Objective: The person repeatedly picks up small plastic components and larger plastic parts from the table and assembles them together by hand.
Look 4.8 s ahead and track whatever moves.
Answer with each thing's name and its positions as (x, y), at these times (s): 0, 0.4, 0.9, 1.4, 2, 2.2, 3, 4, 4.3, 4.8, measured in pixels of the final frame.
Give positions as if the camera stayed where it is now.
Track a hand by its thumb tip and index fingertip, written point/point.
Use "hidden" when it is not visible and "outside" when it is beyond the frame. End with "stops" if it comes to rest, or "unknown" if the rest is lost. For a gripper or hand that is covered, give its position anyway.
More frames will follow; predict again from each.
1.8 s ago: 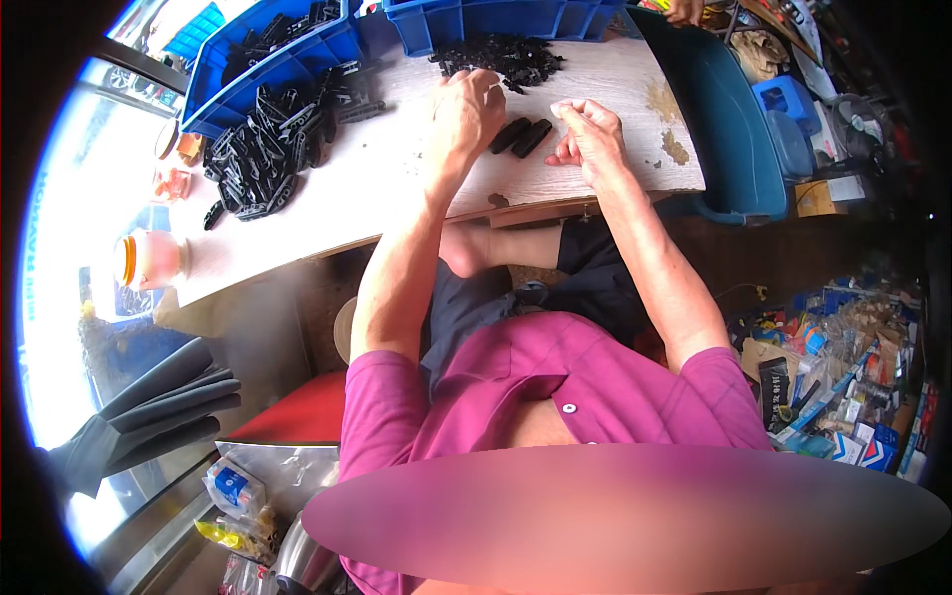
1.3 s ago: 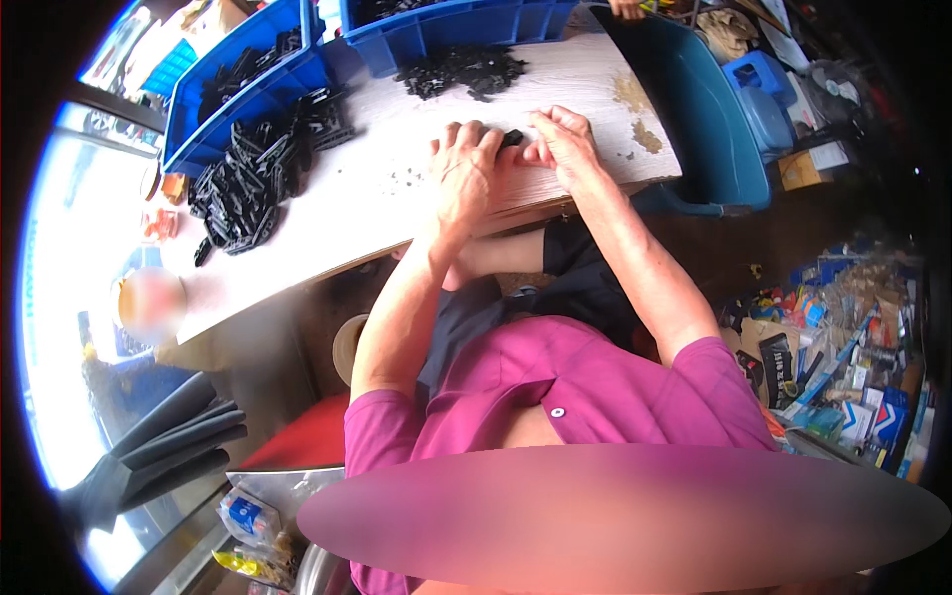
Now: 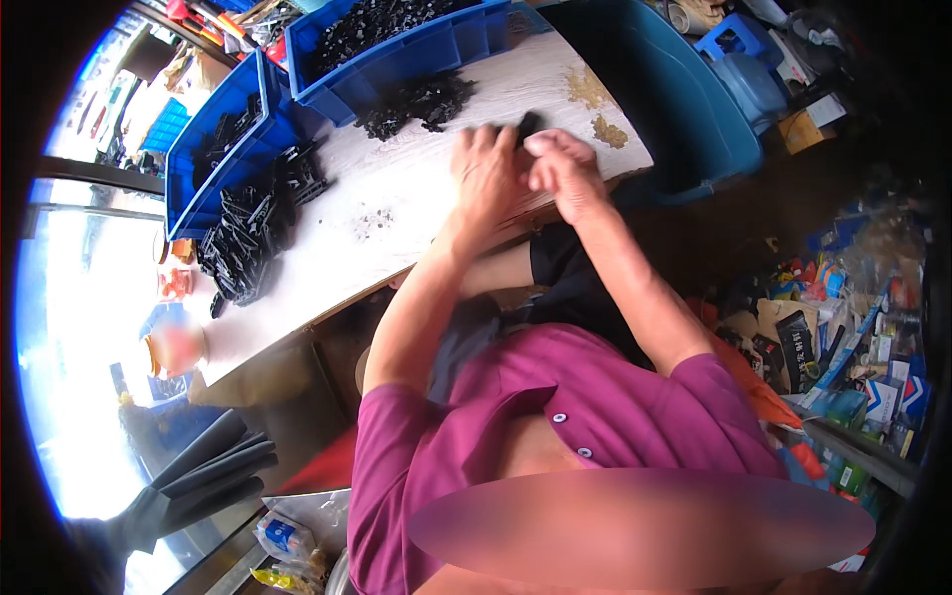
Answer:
small black plastic component: hidden hidden hidden hidden (505, 164) (506, 161) (515, 158) (516, 156) (518, 154) (480, 163)
long black plastic part: hidden hidden hidden hidden hidden hidden hidden (336, 199) (342, 195) (466, 183)
left hand: (518, 161)/(515, 129) (520, 131)/(524, 107) (433, 146)/(430, 141) (503, 155)/(512, 161) (495, 161)/(499, 159) (498, 161)/(498, 157) (321, 194)/(306, 177) (333, 201)/(327, 202) (350, 199)/(341, 198) (469, 190)/(461, 175)
right hand: (533, 140)/(531, 145) (585, 137)/(579, 143) (569, 141)/(564, 144) (516, 152)/(516, 147) (509, 156)/(508, 153) (513, 159)/(510, 153) (526, 155)/(523, 148) (528, 152)/(526, 146) (530, 149)/(527, 143) (493, 159)/(488, 150)

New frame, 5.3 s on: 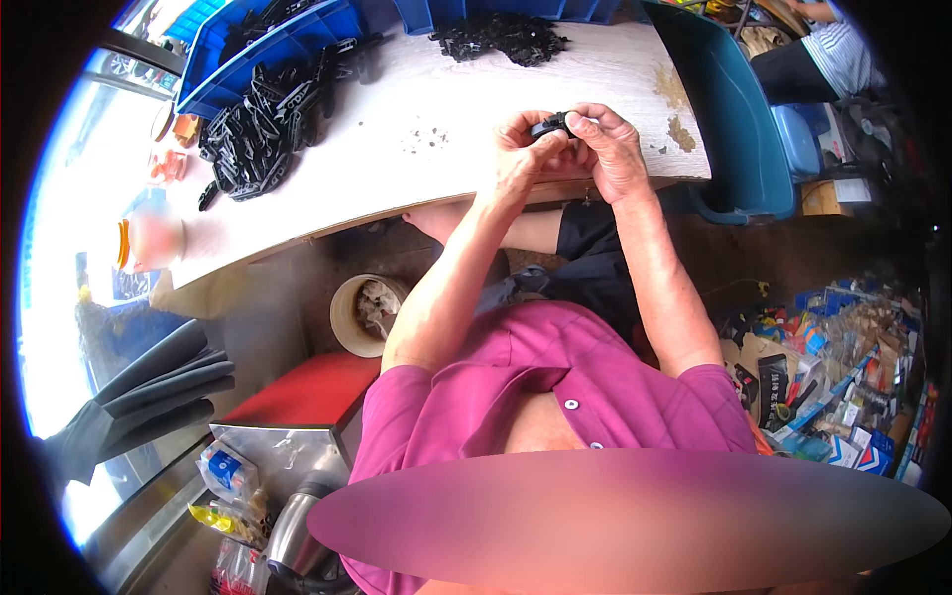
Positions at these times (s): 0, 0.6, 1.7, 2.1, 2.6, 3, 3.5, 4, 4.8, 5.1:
long black plastic part: (552, 125) (541, 131) (579, 113) hidden hidden hidden hidden hidden hidden hidden
small black plastic component: hidden hidden hidden hidden (510, 89) (543, 117) (539, 106) (540, 118) (540, 104) (560, 107)
long black plastic part: hidden hidden hidden hidden hidden hidden hidden hidden (453, 104) (544, 114)
left hand: (561, 134)/(560, 123) (530, 114)/(535, 115) (492, 84)/(488, 71) (462, 64)/(460, 56) (502, 92)/(500, 88) (538, 116)/(534, 108) (527, 110)/(523, 103) (402, 65)/(380, 55) (456, 111)/(448, 103) (554, 122)/(546, 107)
right hand: (573, 121)/(571, 113) (557, 121)/(554, 115) (600, 108)/(597, 124) (723, 108)/(705, 114) (580, 97)/(574, 94) (547, 107)/(547, 108) (549, 115)/(545, 103) (553, 113)/(555, 113) (558, 106)/(555, 106) (575, 107)/(573, 103)

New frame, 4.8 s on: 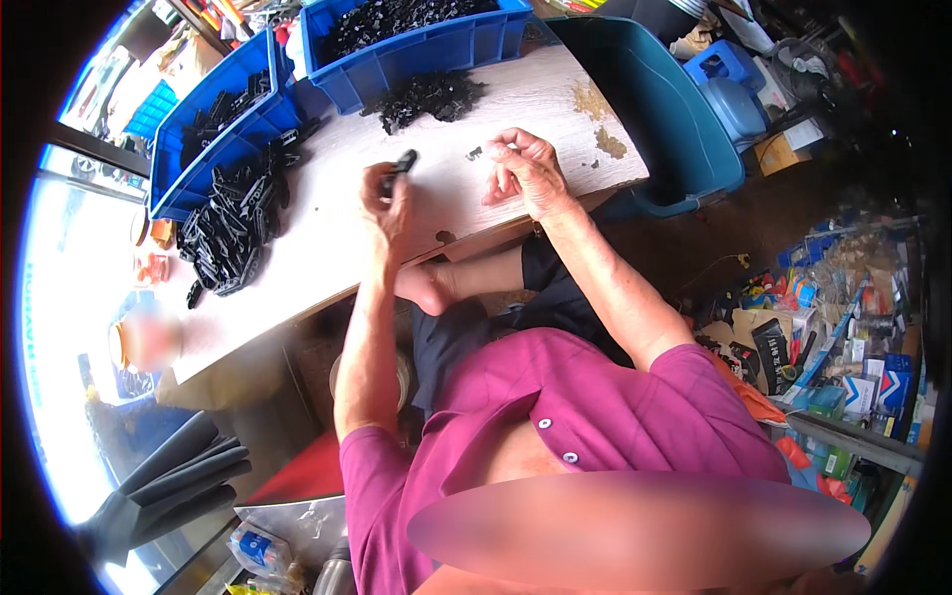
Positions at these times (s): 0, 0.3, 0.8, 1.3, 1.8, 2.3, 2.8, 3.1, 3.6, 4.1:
long black plastic part: (399, 170) (479, 161) (491, 168) (481, 168) (513, 139) hidden hidden hidden hidden hidden
small black plastic component: hidden hidden hidden hidden hidden (409, 123) (462, 145) (463, 150) (473, 151) (472, 150)
left hand: (403, 176)/(394, 170) (490, 167)/(481, 154) (486, 160)/(485, 160) (463, 160)/(468, 161) (402, 121)/(382, 125) (413, 133)/(406, 130) (455, 162)/(457, 154) (456, 166)/(460, 155) (321, 133)/(317, 123) (390, 153)/(383, 146)
right hand: (491, 151)/(488, 152) (505, 148)/(503, 144) (497, 155)/(496, 154) (483, 153)/(493, 172) (532, 126)/(530, 147) (582, 102)/(579, 109) (472, 147)/(472, 144) (473, 148)/(474, 152) (489, 145)/(487, 150) (489, 146)/(488, 150)

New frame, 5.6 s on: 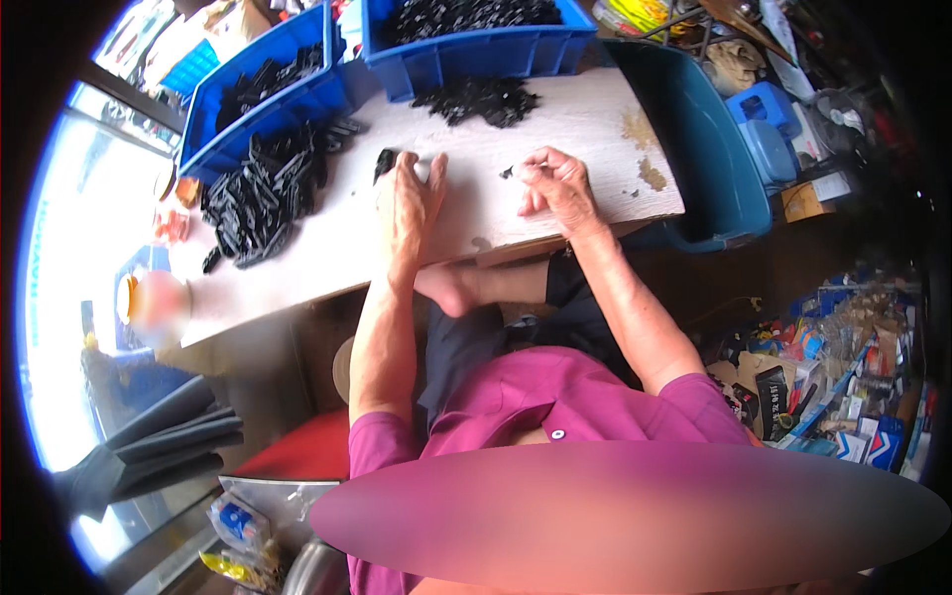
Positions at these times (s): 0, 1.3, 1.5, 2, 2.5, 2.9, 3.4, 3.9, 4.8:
long black plastic part: (387, 162) (414, 173) (497, 171) (509, 176) (515, 178) (524, 170) (657, 135) hidden hidden
left hand: (444, 158)/(413, 155) (420, 185)/(408, 176) (493, 183)/(485, 169) (517, 180)/(513, 171) (498, 172)/(500, 171) (506, 159)/(508, 157) (493, 125)/(489, 114) (491, 134)/(489, 125) (537, 163)/(531, 160)
right hand: (522, 172)/(522, 171) (522, 166)/(521, 167) (539, 162)/(533, 161) (530, 168)/(527, 165) (517, 167)/(525, 181) (537, 161)/(537, 173) (674, 131)/(662, 146) (568, 130)/(572, 136) (539, 145)/(541, 148)

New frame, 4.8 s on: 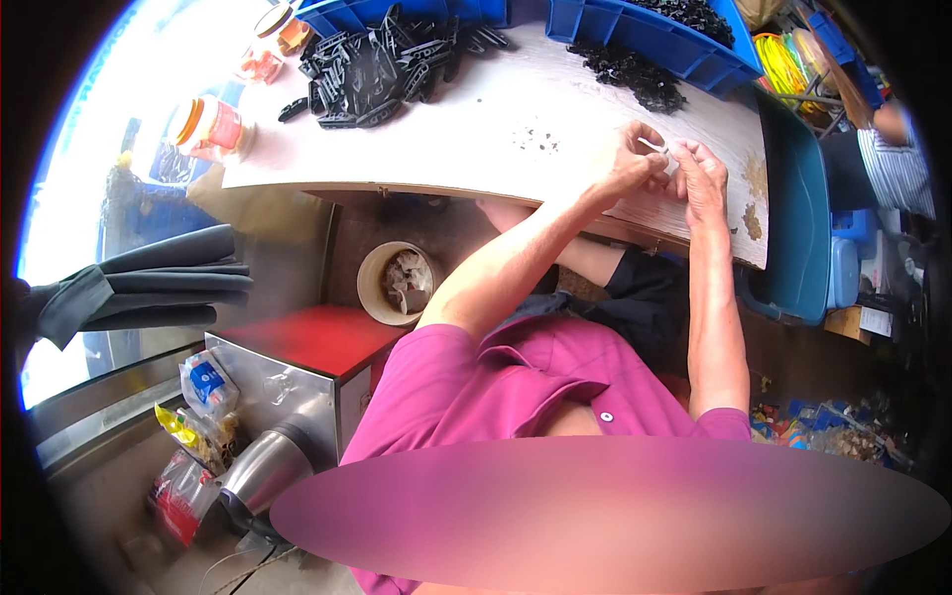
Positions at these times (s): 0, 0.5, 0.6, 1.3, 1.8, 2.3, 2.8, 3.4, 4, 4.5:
small black plastic component: (663, 150) (650, 154) (639, 155) (641, 152) (638, 148) (616, 150) (614, 149) (620, 148) (633, 141) hidden
long black plastic part: hidden hidden hidden hidden (532, 97) (532, 97) (532, 97) (529, 92) (615, 152) (627, 152)
left hand: (664, 158)/(659, 153) (643, 159)/(643, 153) (628, 158)/(625, 142) (437, 76)/(418, 67) (496, 126)/(494, 112) (606, 148)/(605, 149) (601, 146)/(598, 146) (569, 112)/(546, 95) (613, 159)/(608, 143) (631, 159)/(631, 147)
right hand: (674, 144)/(672, 147) (659, 150)/(656, 153) (651, 153)/(649, 159) (656, 151)/(653, 155) (655, 149)/(651, 151) (631, 153)/(628, 152) (621, 160)/(621, 149) (634, 155)/(631, 149) (650, 150)/(644, 143) (647, 156)/(643, 149)

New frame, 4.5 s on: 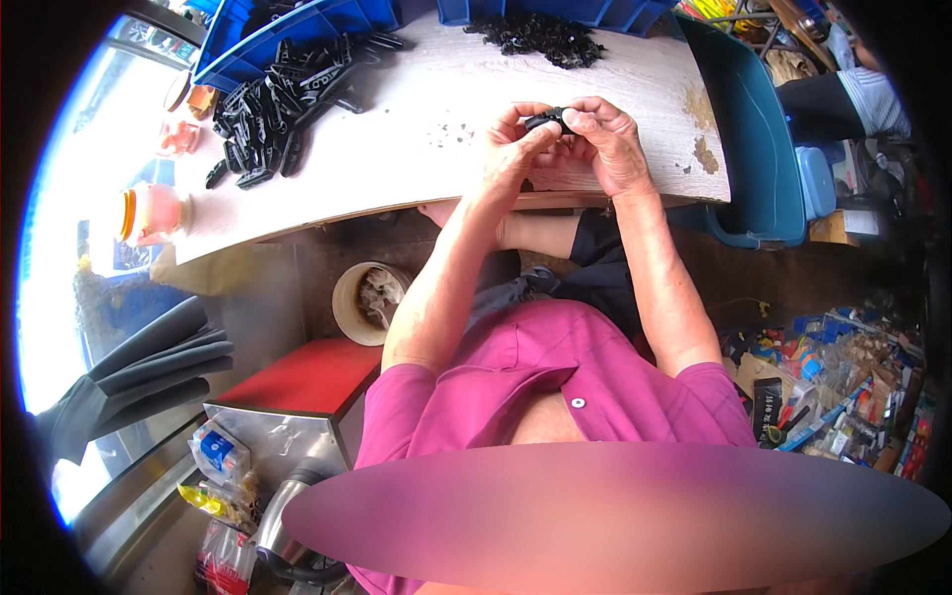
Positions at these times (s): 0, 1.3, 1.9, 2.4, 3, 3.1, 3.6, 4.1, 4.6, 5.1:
small black plastic component: hidden hidden (472, 39) (541, 98) (544, 113) (546, 111) (544, 114) (548, 113) (549, 113) (549, 105)
long black plastic part: hidden hidden hidden hidden hidden hidden hidden (354, 101) (370, 96) (384, 111)
left hand: (555, 126)/(553, 112) (502, 68)/(485, 56) (480, 44)/(476, 44) (527, 96)/(531, 102) (402, 93)/(379, 81) (367, 97)/(344, 88) (358, 115)/(350, 98) (350, 126)/(344, 108) (373, 111)/(350, 102) (385, 120)/(375, 110)
right hand: (572, 117)/(567, 112) (580, 104)/(581, 122) (672, 93)/(667, 101) (557, 102)/(555, 98) (560, 107)/(560, 107) (561, 105)/(559, 105) (560, 107)/(560, 107) (564, 107)/(562, 109) (564, 106)/(563, 109) (568, 104)/(562, 101)

